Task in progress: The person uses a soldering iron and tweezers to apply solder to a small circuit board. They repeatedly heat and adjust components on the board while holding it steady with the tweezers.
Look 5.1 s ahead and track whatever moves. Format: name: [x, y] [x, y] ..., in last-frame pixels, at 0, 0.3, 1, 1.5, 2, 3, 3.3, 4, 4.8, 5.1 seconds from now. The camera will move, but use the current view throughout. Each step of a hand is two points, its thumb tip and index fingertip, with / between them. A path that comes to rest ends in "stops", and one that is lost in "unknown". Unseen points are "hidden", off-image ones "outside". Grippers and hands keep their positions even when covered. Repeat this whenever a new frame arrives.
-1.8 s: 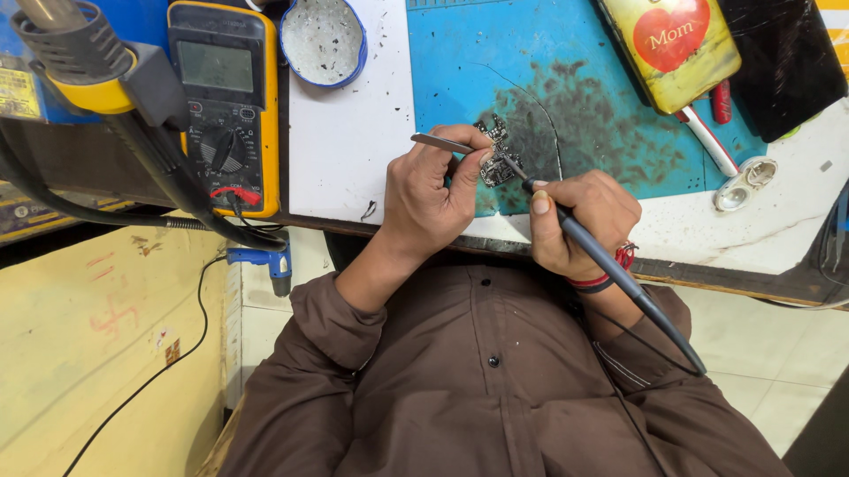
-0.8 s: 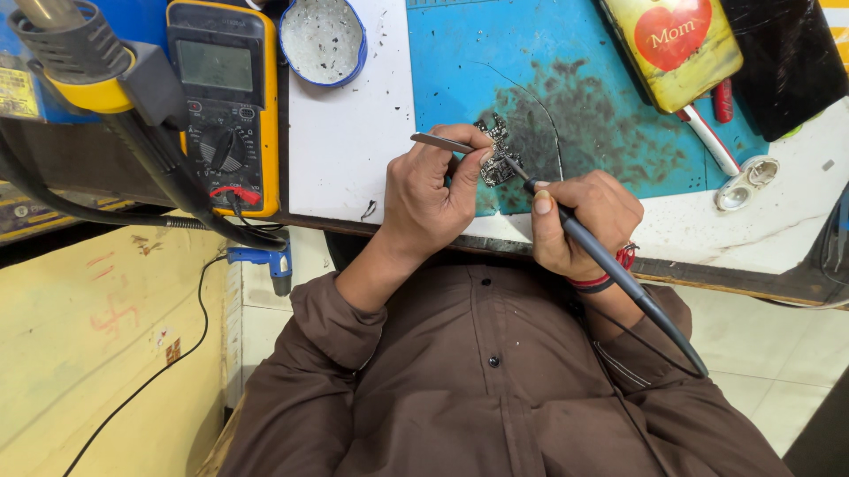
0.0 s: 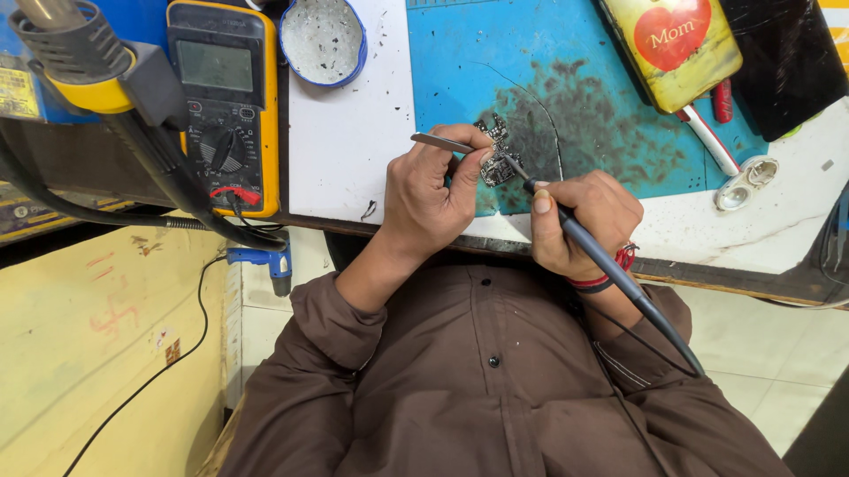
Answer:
right hand: [540, 187]/[549, 194] [541, 187]/[550, 194] [541, 187]/[549, 194] [542, 189]/[549, 196] [543, 188]/[551, 194] [537, 189]/[544, 197] [536, 189]/[545, 194] [530, 197]/[537, 199] stops

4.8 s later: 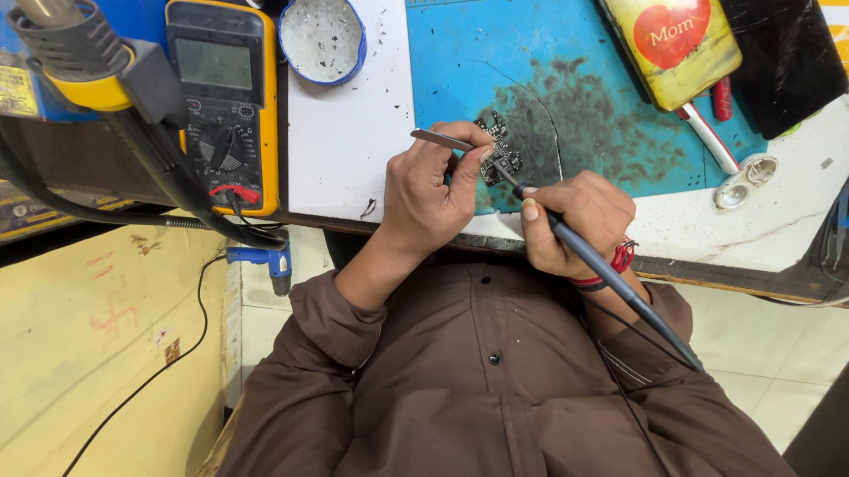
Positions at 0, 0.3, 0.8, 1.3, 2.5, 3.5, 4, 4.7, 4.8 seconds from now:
grey soldering iron: [594, 261] [592, 262] [593, 262] [595, 260] [576, 198] [591, 245] stops
right hand: [528, 195]/[536, 195] [528, 198]/[536, 198] [530, 197]/[538, 200] [533, 193]/[539, 198] [542, 164]/[578, 136] [537, 188]/[549, 187] stops

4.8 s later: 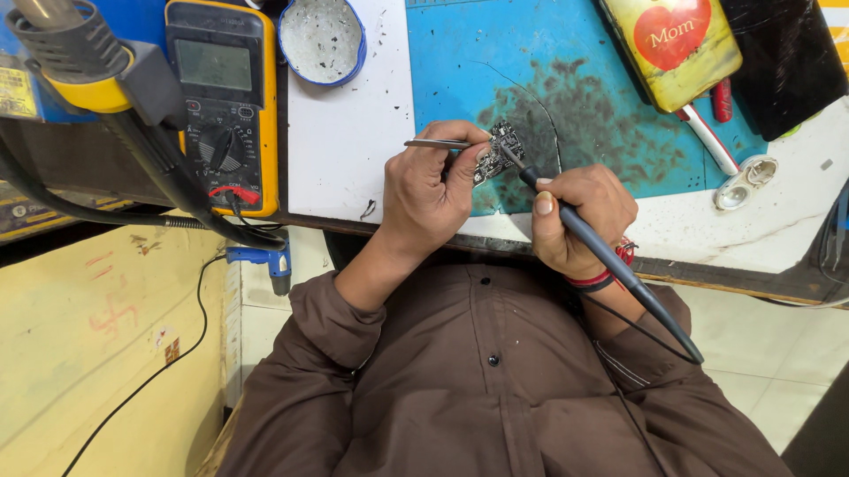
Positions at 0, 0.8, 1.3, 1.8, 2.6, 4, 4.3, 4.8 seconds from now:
grey soldering iron: [597, 245] [596, 246] [596, 247] [597, 246] [598, 246] [594, 247] [597, 247] [546, 222]
metal tweezers: [447, 144] [448, 146] [448, 145] [449, 144] [448, 145] [448, 141] [449, 142] [430, 136]
right hand: [541, 187]/[550, 186] [541, 185]/[550, 188] [540, 185]/[549, 188] [541, 187]/[550, 189] [543, 186]/[552, 189] [540, 186]/[549, 188] [543, 186]/[552, 188] [522, 174]/[524, 160]

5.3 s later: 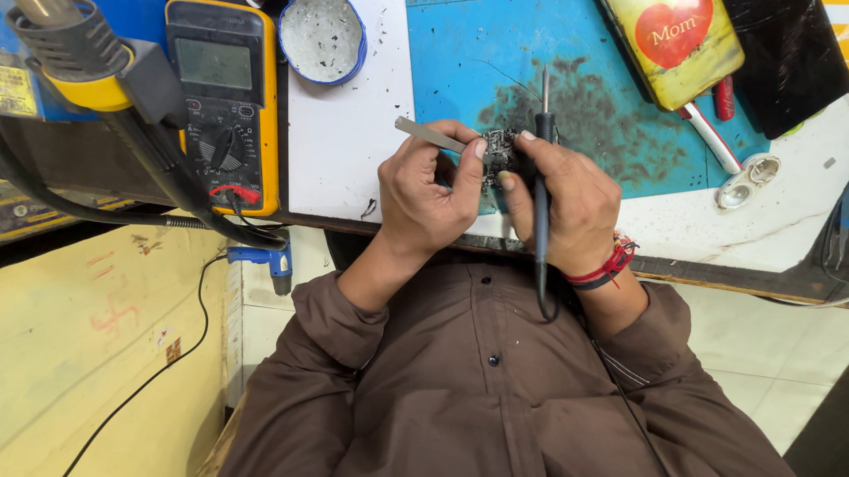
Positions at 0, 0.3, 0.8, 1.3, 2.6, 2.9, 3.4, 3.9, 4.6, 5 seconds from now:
grey soldering iron: [543, 192] [549, 187] [607, 245] stops
metal tweezers: [439, 139] [417, 143] [439, 139] [439, 138] [440, 138] [440, 137] [442, 139] stops
left hand: [479, 144]/[469, 141] [461, 138]/[453, 130] [476, 139]/[471, 131] [476, 136]/[471, 131] [478, 139]/[471, 134] [478, 137]/[471, 132] [480, 141]/[472, 136] stops
right hand: [505, 169]/[523, 134] [512, 169]/[545, 128] [545, 192]/[551, 191] [538, 190]/[546, 188] [541, 188]/[548, 188] [541, 187]/[548, 190] [545, 187]/[550, 184] [542, 188]/[549, 188] stops

